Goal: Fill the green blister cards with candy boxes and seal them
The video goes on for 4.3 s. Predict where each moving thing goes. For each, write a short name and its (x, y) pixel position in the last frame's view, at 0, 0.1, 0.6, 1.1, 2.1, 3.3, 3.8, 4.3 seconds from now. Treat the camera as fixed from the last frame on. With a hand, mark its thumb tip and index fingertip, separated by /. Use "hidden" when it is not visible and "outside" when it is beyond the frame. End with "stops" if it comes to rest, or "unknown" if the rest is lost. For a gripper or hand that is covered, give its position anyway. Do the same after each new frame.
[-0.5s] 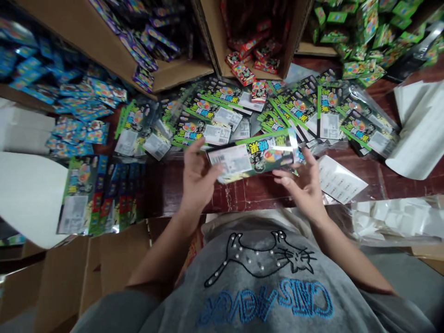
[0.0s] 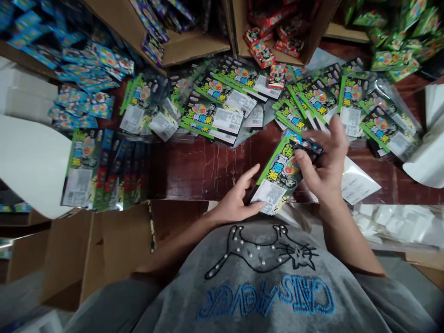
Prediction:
green blister card: (281, 173) (280, 182) (270, 192) (274, 190) (274, 197) (172, 175) stops
green blister card: hidden hidden hidden hidden hidden (225, 121) (256, 161) (268, 163)
left hand: (266, 205)/(261, 166) (268, 203)/(266, 165) (265, 170)/(270, 162) (275, 163)/(275, 164) (278, 171)/(276, 169) (196, 130)/(181, 111) (263, 152)/(263, 156) (269, 152)/(263, 155)
right hand: (297, 159)/(335, 118) (288, 167)/(314, 124) (286, 175)/(310, 136) (293, 170)/(312, 131) (284, 172)/(284, 165) (217, 118)/(224, 122) (270, 139)/(271, 131) (288, 141)/(286, 131)

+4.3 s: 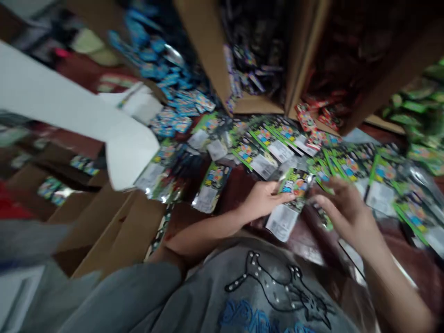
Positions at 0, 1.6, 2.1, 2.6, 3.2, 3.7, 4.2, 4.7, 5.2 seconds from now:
green blister card: (289, 203) (308, 189) stops
blue candy box: hidden hidden hidden (316, 175) (302, 195) (308, 199) (303, 216) (302, 226) (300, 219)
purple candy box: hidden hidden hidden hidden hidden (343, 205) (324, 240) (315, 237) (314, 233)
left hand: (296, 198)/(289, 197) (184, 96)/(189, 95) (244, 134)/(260, 130) (312, 180)/(320, 160) (300, 205)/(312, 175) (308, 215)/(321, 186) (295, 222)/(294, 224) (288, 223)/(322, 224) (320, 191)/(336, 176)
right hand: (317, 196)/(315, 186) (258, 70)/(254, 69) (347, 143)/(343, 142) (362, 178)/(362, 158) (318, 180)/(315, 155) (341, 201)/(350, 195) (324, 234)/(337, 232) (319, 234)/(320, 229) (408, 162)/(433, 163)

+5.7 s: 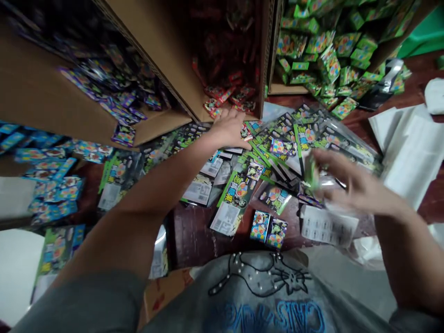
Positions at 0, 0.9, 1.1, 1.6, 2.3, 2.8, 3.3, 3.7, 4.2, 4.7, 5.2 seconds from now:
green blister card: (234, 200) (234, 200) (234, 200) (240, 222) (212, 250) (212, 245) (220, 241) (222, 244) (229, 240) (234, 234) (232, 239)
blue candy box: (260, 226) (260, 226) (260, 226) (260, 226) (260, 226) (252, 219) (260, 232) (252, 237) hidden hidden hidden
purple candy box: (277, 233) (277, 233) (277, 233) (277, 233) (277, 233) (266, 227) (272, 236) (265, 234) (260, 233) hidden hidden
red candy box: hidden (301, 210) (305, 224) (293, 213) (293, 213) (293, 213) (293, 213) (293, 213) (293, 213) (281, 224) (269, 236)
green candy box: (312, 174) (310, 223) (314, 223) (314, 219) (315, 214) stops
left hand: (253, 146)/(244, 115) (302, 211)/(300, 194) (310, 236)/(305, 213) (242, 230)/(259, 221) (218, 262)/(211, 225) (223, 253)/(213, 219) (229, 248)/(220, 218) (233, 254)/(227, 216) (240, 247)/(234, 215) (244, 243)/(240, 212) (242, 248)/(239, 214)
right hand: (313, 218)/(300, 180) (313, 240)/(307, 207) (314, 248)/(316, 207) (290, 245)/(291, 210) (262, 258)/(262, 210) (257, 235)/(252, 208) (261, 247)/(257, 216) (270, 260)/(258, 212) (264, 247)/(252, 216) (269, 248)/(269, 212) (275, 249)/(263, 220)

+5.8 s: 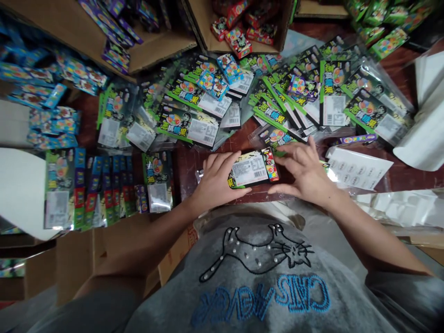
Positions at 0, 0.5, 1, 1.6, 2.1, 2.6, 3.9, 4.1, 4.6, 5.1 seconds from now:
green blister card: (237, 172) (246, 173) (254, 170) (269, 174) (260, 177) (264, 179) (280, 183) stops
green candy box: (312, 171) (305, 173) (287, 156) hidden hidden hidden hidden hidden hidden hidden
left hand: (246, 188)/(242, 155) (252, 189)/(252, 152) (267, 177)/(259, 146) (271, 165)/(262, 139) (255, 146)/(259, 142) (270, 148)/(266, 148) (355, 158)/(348, 157) (353, 155)/(349, 149) (357, 153)/(343, 149) (343, 154)/(329, 158)
right hand: (266, 195)/(267, 157) (301, 184)/(301, 154) (288, 177)/(271, 136) (282, 148)/(272, 139) (280, 156)/(280, 146) (284, 153)/(283, 154) (384, 170)/(380, 170) (380, 167)/(376, 169) (392, 163)/(383, 168) (395, 166)/(381, 162)

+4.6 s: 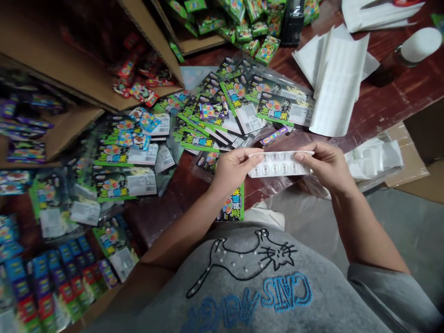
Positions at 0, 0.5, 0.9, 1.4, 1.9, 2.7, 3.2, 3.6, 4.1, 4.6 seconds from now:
green blister card: (232, 201) (232, 201) (232, 201) (232, 201) (221, 203) (206, 214) (204, 216) (166, 175) (194, 208) (186, 230)
white sticker sheet: (279, 164) (275, 166) (277, 169) (278, 172) (252, 164) stops
left hand: (266, 157)/(263, 153) (262, 159)/(259, 164) (263, 160)/(259, 162) (263, 162)/(261, 159) (212, 177)/(215, 167) (198, 192)/(199, 187) (202, 199)/(196, 193) (134, 206)/(103, 189) (181, 215)/(161, 192) (153, 216)/(155, 211)
right hand: (293, 156)/(297, 157) (298, 156)/(295, 152) (294, 168)/(292, 157) (301, 155)/(303, 156) (230, 169)/(222, 138) (195, 197)/(173, 166) (202, 190)/(160, 167) (210, 186)/(219, 144) (194, 199)/(184, 157) (181, 211)/(167, 170)

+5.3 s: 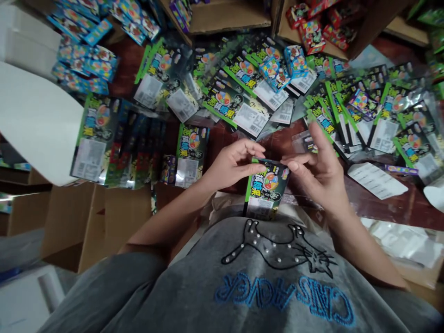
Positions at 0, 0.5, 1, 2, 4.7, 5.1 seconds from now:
green blister card: (266, 189) (266, 191) (238, 156) (187, 146) stops
blue candy box: (275, 73) (275, 73) (275, 73) (272, 79) (264, 175) (263, 171)
purple candy box: (169, 168) (169, 168) (168, 166) (167, 161) (291, 168) (295, 162)
green candy box: hidden hidden hidden hidden (368, 148) (324, 158)
left hand: (268, 170)/(263, 160) (267, 166)/(264, 165) (195, 175)/(191, 158) (163, 179)/(174, 169) (321, 145)/(323, 140) (254, 186)/(264, 161)
right hand: (289, 168)/(309, 122) (273, 165)/(275, 161) (245, 140)/(244, 126) (273, 105)/(260, 60) (345, 162)/(368, 128) (305, 175)/(312, 133)

